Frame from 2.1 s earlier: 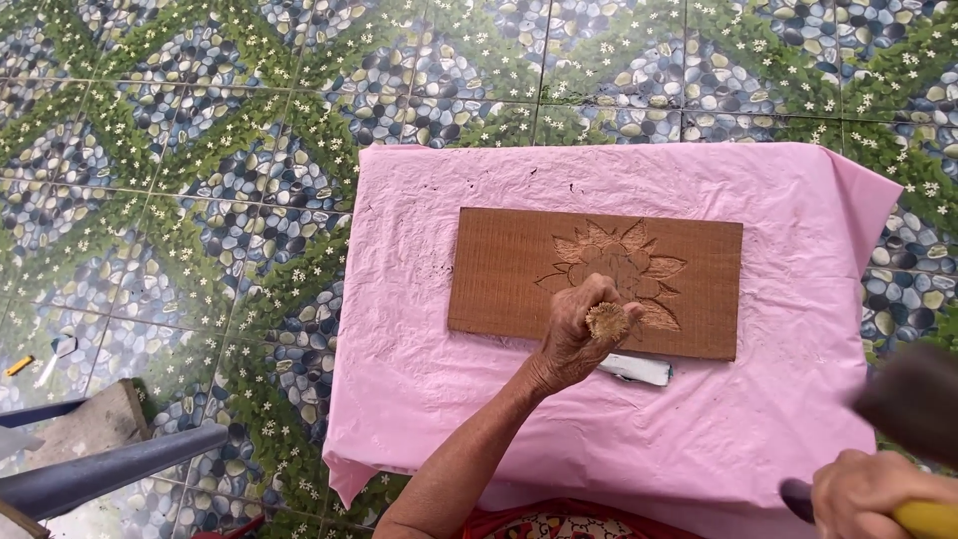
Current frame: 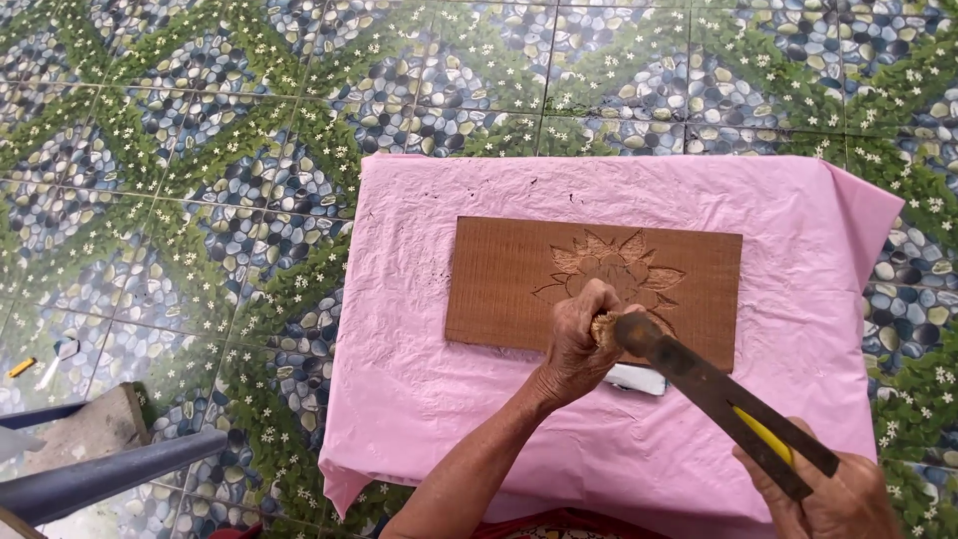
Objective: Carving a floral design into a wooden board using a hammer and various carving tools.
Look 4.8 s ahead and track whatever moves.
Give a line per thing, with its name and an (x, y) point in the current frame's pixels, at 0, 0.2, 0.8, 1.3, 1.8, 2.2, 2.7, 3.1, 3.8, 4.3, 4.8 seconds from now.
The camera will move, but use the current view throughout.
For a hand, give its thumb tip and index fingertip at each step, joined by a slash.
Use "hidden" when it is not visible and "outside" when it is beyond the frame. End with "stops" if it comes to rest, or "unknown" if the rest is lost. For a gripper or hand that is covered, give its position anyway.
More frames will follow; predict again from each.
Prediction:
claw hammer with yellow and black handle: (763, 437) (791, 440) (789, 427) (781, 429) (779, 429) (752, 464) (903, 538) (762, 452) (758, 475) (760, 436) (744, 414)
wooden-handled chisel: (603, 326) (580, 316) (526, 304) (538, 309) (546, 311) (591, 334) (607, 331) (605, 330) (602, 326) (511, 307) (523, 304)
left hand: (638, 310)/(609, 321) (615, 299)/(591, 311) (572, 290)/(550, 302) (582, 293)/(559, 306) (590, 298)/(567, 311) (627, 318)/(606, 326) (637, 308)/(609, 323) (633, 305)/(608, 320) (629, 302)/(604, 319) (553, 282)/(532, 303) (566, 283)/(546, 303)
right hand: (749, 464)/(769, 426) (768, 456)/(793, 418) (760, 444)/(762, 444) (755, 445)/(757, 448) (753, 449)/(755, 453) (726, 481)/(738, 442) (736, 502)/(719, 481) (735, 472)/(753, 459) (739, 483)/(760, 450) (733, 469)/(724, 466) (723, 444)/(710, 445)

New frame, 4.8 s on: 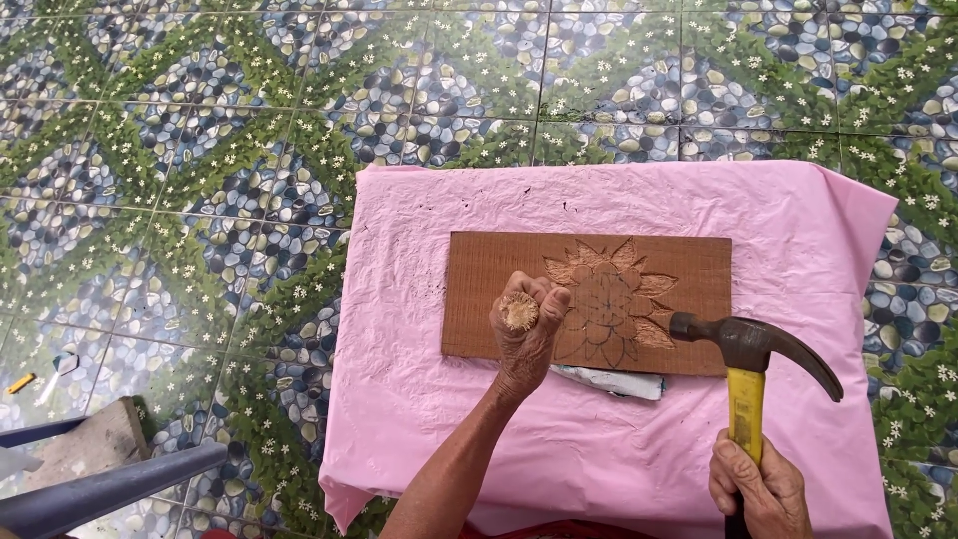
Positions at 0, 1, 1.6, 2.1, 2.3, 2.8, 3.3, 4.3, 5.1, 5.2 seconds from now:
claw hammer with yellow and black handle: (745, 416) (737, 420) (753, 460) (761, 529) (755, 469) (810, 463) (734, 413) stops
wooden-handled chisel: (519, 311) (538, 313) (607, 324) (619, 344) (615, 351) (614, 353) (528, 293) (549, 290) (623, 345) (626, 349)
left hand: (562, 289)/(543, 310) (582, 296)/(562, 309) (635, 331)/(617, 320) (652, 327)/(622, 346) (647, 331)/(622, 346) (666, 350)/(642, 364) (564, 272)/(559, 292) (588, 280)/(565, 304) (687, 353)/(660, 358) (695, 354)/(666, 361)
right hand: (725, 447)/(713, 448) (717, 447)/(705, 446) (713, 466)/(728, 469) (857, 538)/outside (744, 483)/(760, 492) (779, 469)/(778, 504) (728, 432)/(708, 435) (717, 425)/(707, 438) stops

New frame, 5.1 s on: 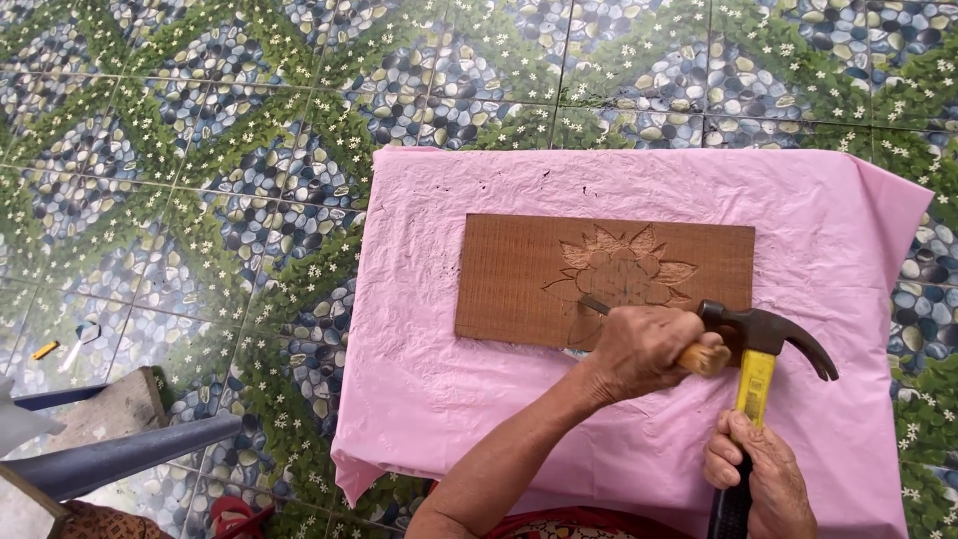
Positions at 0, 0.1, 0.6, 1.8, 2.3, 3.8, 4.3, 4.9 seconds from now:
claw hammer with yellow and black handle: (751, 398) (753, 399) (754, 400) (751, 400) (749, 402) (828, 421) (813, 417) (804, 417)
wooden-handled chisel: (647, 331) (649, 336) (652, 336) (571, 271) (592, 271) (580, 269) (586, 271) (588, 274)
left hand: (713, 342)/(683, 345) (721, 343)/(689, 349) (725, 341)/(696, 351) (613, 261)/(586, 286) (634, 266)/(604, 289) (619, 262)/(591, 288) (625, 265)/(595, 289) (627, 265)/(595, 289)
right hand: (733, 417)/(722, 429) (734, 417)/(723, 429) (733, 417)/(722, 428) (731, 418)/(723, 430) (727, 421)/(724, 437) (785, 435)/(777, 441) (776, 433)/(771, 439) (770, 433)/(762, 442)

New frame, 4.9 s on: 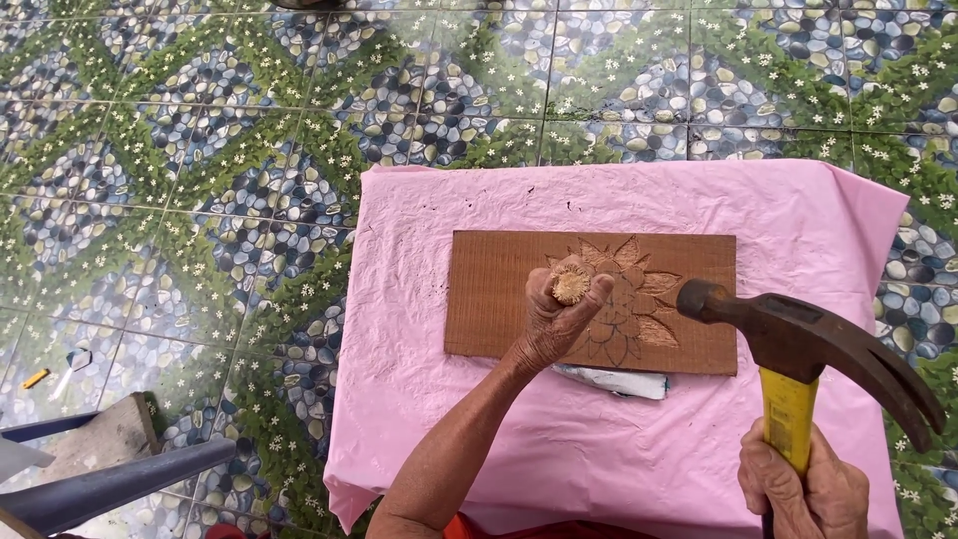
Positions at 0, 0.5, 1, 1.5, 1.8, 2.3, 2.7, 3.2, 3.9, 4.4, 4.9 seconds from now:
claw hammer with yellow and black handle: (787, 422) (773, 421) (930, 515) (855, 453) (834, 436) (781, 425) (778, 423) (778, 428) (903, 513) (789, 468) (765, 454)
wooden-handled chisel: (570, 286) (583, 294) (625, 316) (617, 315) (563, 280) (573, 287) (575, 286) (624, 338) (629, 343) (579, 283) (558, 283)
left hand: (608, 277)/(578, 302) (621, 282)/(595, 308) (660, 323)/(637, 313) (647, 307)/(641, 310) (602, 269)/(579, 295) (610, 275)/(581, 301) (610, 276)/(579, 302) (662, 330)/(644, 339) (679, 342)/(659, 352) (617, 273)/(592, 296) (597, 273)/(564, 300)
right hand: (755, 439)/(747, 449) (742, 440)/(738, 445) (840, 487)/(836, 535) (796, 466)/(810, 503) (786, 452)/(789, 471) (748, 444)/(742, 454) (744, 443)/(739, 449) (744, 445)/(737, 452) (821, 499)/(822, 529) (748, 472)/(742, 501) (731, 463)/(725, 479)

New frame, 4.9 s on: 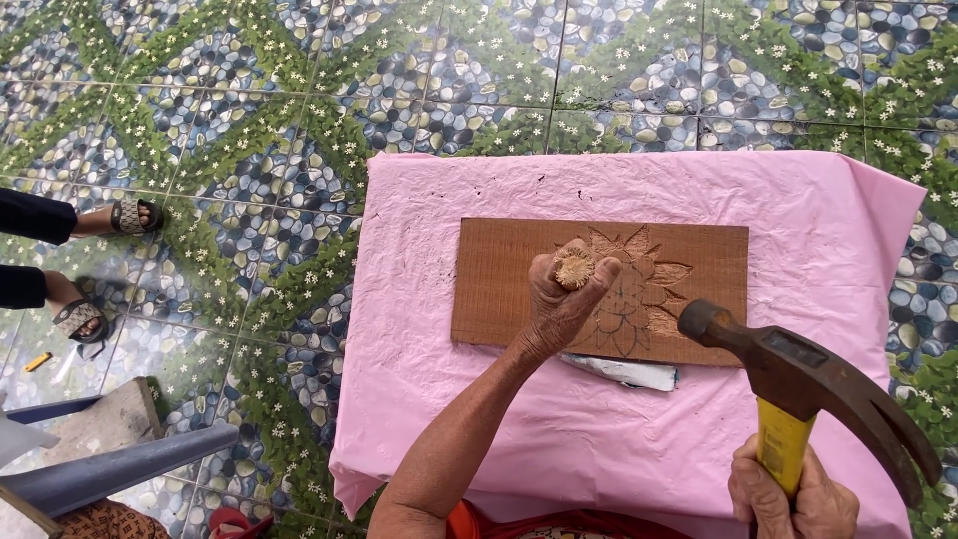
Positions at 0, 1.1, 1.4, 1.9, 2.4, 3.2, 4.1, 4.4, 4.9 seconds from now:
claw hammer with yellow and black handle: (781, 446) (778, 445) (776, 441) (852, 432) (772, 387) (755, 391) (800, 417) (783, 400) (749, 389)
wooden-handled chisel: (573, 271) (576, 274) (584, 277) (597, 282) (561, 265) (572, 273) (592, 290) (604, 294) (609, 296)
left hand: (614, 261)/(579, 288) (617, 265)/(585, 292) (621, 268)/(585, 296) (632, 271)/(607, 295) (601, 254)/(585, 280) (609, 262)/(584, 287) (629, 273)/(605, 301) (639, 277)/(613, 300) (641, 281)/(615, 306)
right hand: (746, 455)/(738, 470) (744, 450)/(737, 470) (742, 447)/(736, 459) (795, 430)/(782, 443) (751, 418)/(759, 392) (734, 419)/(734, 410) (769, 416)/(792, 403) (769, 408)/(802, 402) (743, 389)/(773, 380)

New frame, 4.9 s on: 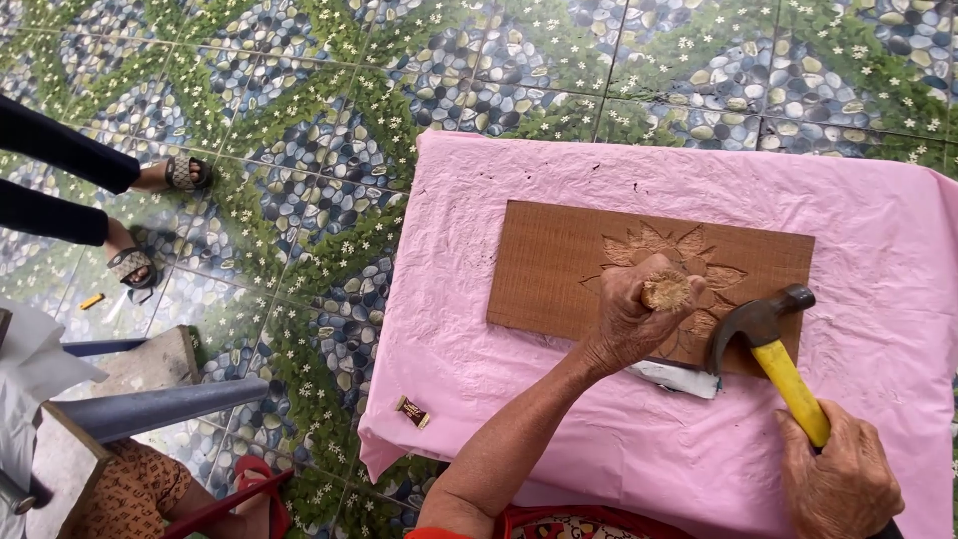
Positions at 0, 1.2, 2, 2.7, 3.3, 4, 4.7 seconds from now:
claw hammer with yellow and black handle: (801, 404) (817, 421) stops
wooden-handled chisel: (662, 292) (643, 264) (636, 275) (585, 296) (595, 301) (604, 308) (604, 308)
small wrapped candy: (412, 410) (412, 410) (567, 408) (733, 407) (674, 378) (689, 408) (672, 411)
left hand: (699, 280)/(667, 304) (682, 262)/(657, 277) (677, 272)/(640, 291) (651, 328)/(637, 315) (628, 356)/(640, 329) (674, 401)/(671, 398) (658, 409)/(654, 409)
right hand: (786, 405)/(821, 399) (457, 478)/(431, 466) (548, 424)/(531, 406) (739, 417)/(755, 391) (676, 387)/(684, 371) (677, 407)/(693, 393) (668, 402)/(665, 403)

